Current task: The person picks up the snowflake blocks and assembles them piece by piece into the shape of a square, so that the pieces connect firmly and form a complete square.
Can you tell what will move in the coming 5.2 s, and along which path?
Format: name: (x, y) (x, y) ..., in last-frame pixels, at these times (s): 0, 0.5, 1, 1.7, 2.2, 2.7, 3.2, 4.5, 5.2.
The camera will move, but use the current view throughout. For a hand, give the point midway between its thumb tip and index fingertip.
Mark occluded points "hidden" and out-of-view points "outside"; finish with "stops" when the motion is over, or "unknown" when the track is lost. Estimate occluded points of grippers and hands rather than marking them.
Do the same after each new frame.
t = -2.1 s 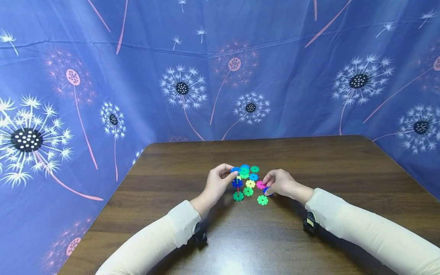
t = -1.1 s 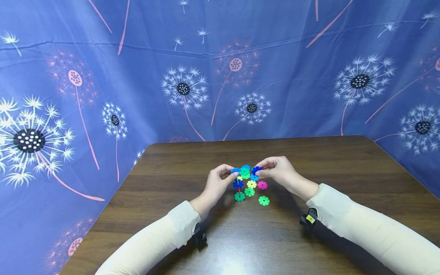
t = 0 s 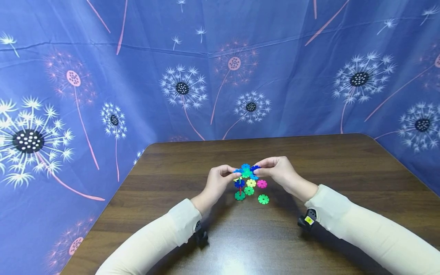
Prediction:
light green snowflake block: (263, 199) (263, 199) (263, 199) (263, 199) (263, 199) (263, 199) (262, 196) (261, 175) (259, 174)
left hand: (244, 175) (247, 173) (255, 173) stops
right hand: (259, 170) (258, 171) (256, 172) (260, 190) (265, 201) (266, 203) (266, 195) (265, 173) (262, 171)

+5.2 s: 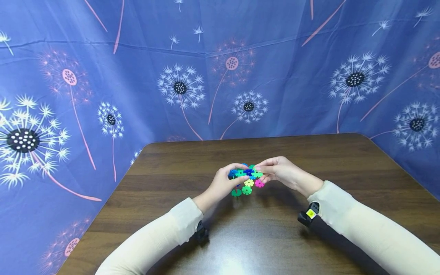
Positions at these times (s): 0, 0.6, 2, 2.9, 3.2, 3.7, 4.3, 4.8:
blue snowflake block: (252, 177) (252, 177) hidden (262, 168) (263, 168) (263, 169) (263, 168) (261, 166)

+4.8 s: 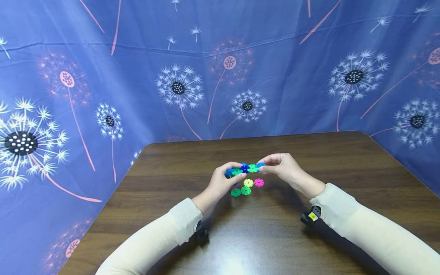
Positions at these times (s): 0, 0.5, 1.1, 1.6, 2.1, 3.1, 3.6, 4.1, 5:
multicolored snowflake block assembly: (238, 180) (238, 179) (238, 183) (236, 186) (236, 192) stops
dark blue snowflake block: (245, 168) (241, 168) (235, 170) hidden hidden hidden hidden hidden hidden
light green snowflake block: (252, 168) (249, 168) (244, 169) (240, 173) (236, 179) (230, 189) (229, 187) stops
blue snowflake block: (260, 165) (256, 164) (248, 165) (241, 167) (234, 171) (231, 180) (229, 178) stops
light green snowflake block: (246, 190) (246, 190) (246, 190) (246, 190) (246, 190) (246, 190) (246, 185) (240, 180) (236, 179)
left hand: (250, 171) (249, 168) (253, 170) (246, 172) (239, 175) (236, 182) (233, 180) (230, 179) (230, 181)
right hand: (263, 168) (260, 166) (252, 169) (251, 177) (249, 185) (250, 192) (250, 184) (246, 177) (240, 177)

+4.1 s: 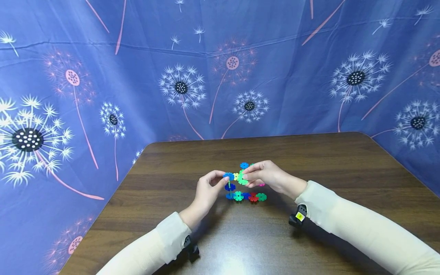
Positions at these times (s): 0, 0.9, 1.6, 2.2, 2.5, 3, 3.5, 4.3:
multicolored snowflake block assembly: (239, 193) (238, 193) (239, 192) (241, 190) (243, 189) stops
left hand: (232, 178) (232, 180) (233, 180) (242, 177) (245, 174) (248, 174) stops
right hand: (248, 176) (242, 176) (240, 176) (241, 173) (245, 168) (257, 158) (253, 169) (255, 177)

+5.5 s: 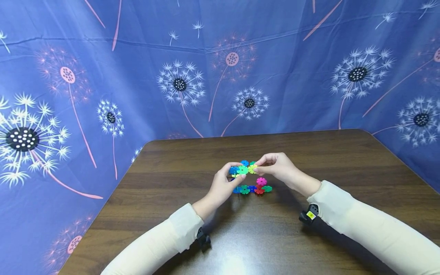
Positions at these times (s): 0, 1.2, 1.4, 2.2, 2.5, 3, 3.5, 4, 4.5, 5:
green snowflake block: (253, 163) (253, 163) (253, 163) (253, 164) (253, 162) (260, 166) (261, 167) (260, 169) stops
right hand: (259, 169) (262, 158) (262, 158) (258, 163) (258, 164) (264, 165) (264, 166) (263, 168) stops

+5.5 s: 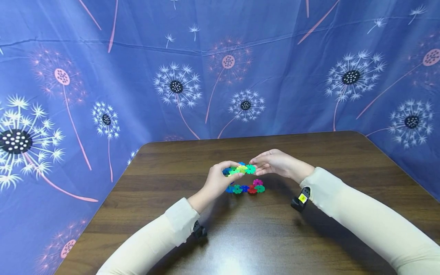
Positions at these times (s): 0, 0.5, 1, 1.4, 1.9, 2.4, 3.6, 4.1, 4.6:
blue snowflake block: (242, 163) (242, 163) (241, 163) (241, 163) (245, 162) (257, 163) (261, 168) stops
right hand: (256, 164) (249, 158) (243, 163) (245, 165) (248, 164) (261, 164) (263, 169) stops

